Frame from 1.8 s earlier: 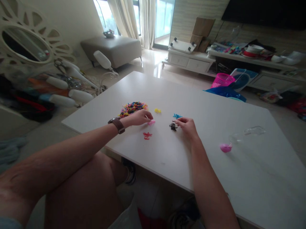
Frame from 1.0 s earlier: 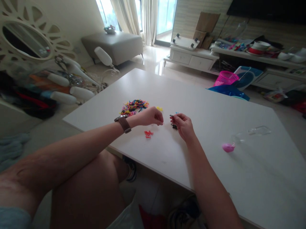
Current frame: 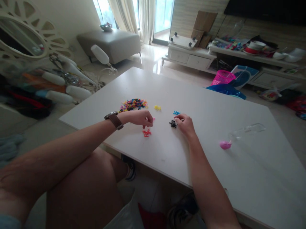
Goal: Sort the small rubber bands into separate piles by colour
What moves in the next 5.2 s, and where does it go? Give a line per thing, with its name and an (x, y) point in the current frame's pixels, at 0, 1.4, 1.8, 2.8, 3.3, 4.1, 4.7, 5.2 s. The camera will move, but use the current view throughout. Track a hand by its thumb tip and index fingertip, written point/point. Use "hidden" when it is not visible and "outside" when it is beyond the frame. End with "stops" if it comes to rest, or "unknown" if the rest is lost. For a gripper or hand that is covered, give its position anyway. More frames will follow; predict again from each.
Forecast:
black rubber band: hidden hidden hidden (168, 116) (171, 115) (174, 123) hidden hidden
left hand: (151, 129)/(149, 129) (137, 114)/(135, 113) (150, 120)/(149, 116) (151, 117)/(150, 117) (151, 123)/(155, 119) (138, 109)/(137, 108) (139, 115)/(139, 113) (139, 114)/(140, 112)
right hand: (175, 119)/(173, 120) (170, 119)/(169, 122) (163, 122)/(161, 121) (168, 117)/(168, 116) (173, 115)/(173, 116) (175, 121)/(176, 124) (174, 118)/(174, 118) (173, 118)/(173, 118)

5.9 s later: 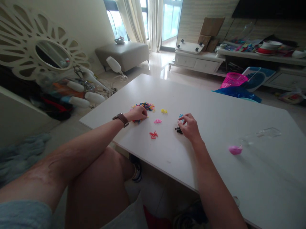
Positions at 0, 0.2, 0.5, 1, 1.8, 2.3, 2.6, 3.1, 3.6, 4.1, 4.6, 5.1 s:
yellow rubber band: hidden hidden hidden hidden hidden hidden hidden hidden (167, 120) (164, 112) hidden hidden
blue rubber band: hidden hidden (148, 118) (150, 119) (166, 123) (179, 119) (184, 119) hidden hidden hidden hidden hidden
black rubber band: hidden hidden hidden hidden hidden hidden hidden hidden hidden hidden (172, 119) (181, 122)
left hand: (146, 118)/(146, 118) (146, 117)/(146, 117) (149, 113)/(147, 110) (148, 120)/(150, 119) (166, 126)/(166, 122) (167, 124)/(166, 120) (168, 123)/(165, 120) (168, 122)/(166, 120) (167, 122)/(166, 121) (167, 111)/(163, 110) (176, 116)/(172, 116) (176, 113)/(170, 114)
right hand: (179, 121)/(178, 122) (179, 122)/(178, 122) (179, 122)/(178, 122) (178, 122)/(178, 123) (167, 128)/(164, 125) (179, 120)/(177, 119) (184, 120)/(184, 117) (167, 128)/(163, 125) (170, 125)/(166, 122) (172, 123)/(170, 122) (172, 121)/(172, 120) (182, 121)/(182, 122)

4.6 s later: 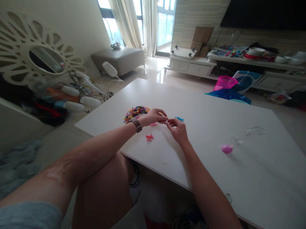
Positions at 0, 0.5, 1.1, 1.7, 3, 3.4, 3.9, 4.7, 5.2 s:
black rubber band: (167, 121) (175, 124) (171, 128) hidden hidden hidden hidden hidden hidden
orange-red rubber band: hidden hidden hidden hidden (163, 126) (162, 125) (152, 137) hidden hidden
left hand: (170, 119)/(166, 118) (170, 115)/(165, 116) (144, 109)/(143, 109) (137, 122)/(138, 120) (161, 127)/(162, 127) (161, 126)/(160, 127) (154, 119)/(154, 120) (157, 110)/(156, 110) (145, 111)/(144, 108)
right hand: (167, 123)/(167, 122) (176, 123)/(176, 124) (172, 127)/(171, 130) (173, 123)/(172, 127) (164, 128)/(163, 129) (165, 128)/(163, 129) (153, 138)/(151, 138) (156, 134)/(155, 134) (158, 132)/(157, 134)

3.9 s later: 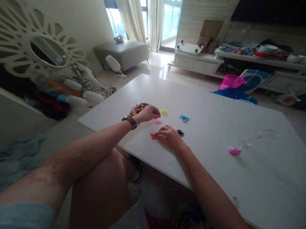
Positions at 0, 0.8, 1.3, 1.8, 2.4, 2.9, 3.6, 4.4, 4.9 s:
left hand: (159, 117)/(159, 118) (162, 108)/(161, 107) (150, 108)/(149, 105) (140, 118)/(142, 115) (140, 117)/(143, 115) (143, 119)/(146, 116) (145, 117)/(146, 115) (142, 119)/(144, 116) (149, 118)/(150, 115)
right hand: (157, 136)/(155, 136) (161, 132)/(160, 132) (163, 130)/(162, 132) stops

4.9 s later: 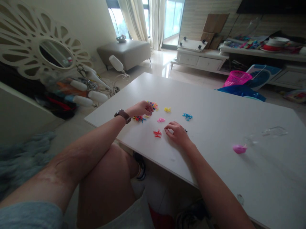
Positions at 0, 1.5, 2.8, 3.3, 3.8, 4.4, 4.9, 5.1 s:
blue rubber band: hidden (167, 119) (180, 117) (190, 118) hidden hidden hidden hidden
left hand: (152, 116)/(153, 113) (166, 121)/(166, 118) (166, 120)/(166, 117) (160, 128)/(164, 123) (158, 131)/(162, 129) (158, 124)/(159, 123) (141, 119)/(143, 117) (140, 121)/(142, 119)
right hand: (166, 130)/(165, 132) (169, 125)/(166, 122) (183, 118)/(181, 121) (191, 118)/(190, 119) stops

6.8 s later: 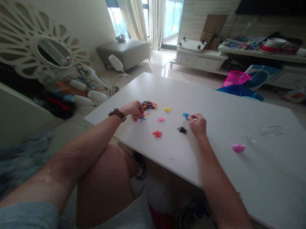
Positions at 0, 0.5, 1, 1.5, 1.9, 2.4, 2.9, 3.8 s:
pink rubber band: (148, 114) (148, 114) (161, 119) hidden hidden hidden hidden hidden
black rubber band: hidden hidden hidden (171, 122) (181, 125) hidden hidden hidden
blue rubber band: hidden hidden hidden hidden hidden (170, 122) (179, 118) (190, 118)
left hand: (142, 117)/(142, 115) (141, 115)/(142, 113) (160, 121)/(160, 119) (169, 124)/(170, 122) (168, 124)/(167, 122) (169, 124)/(169, 123) (170, 125)/(168, 123) (159, 127)/(160, 126)
right hand: (190, 116)/(189, 117) (189, 116)/(188, 117) (174, 121)/(173, 123) (172, 124)/(172, 123) (184, 124)/(183, 125) (175, 123)/(175, 123) (181, 119)/(181, 119) (192, 117)/(192, 117)

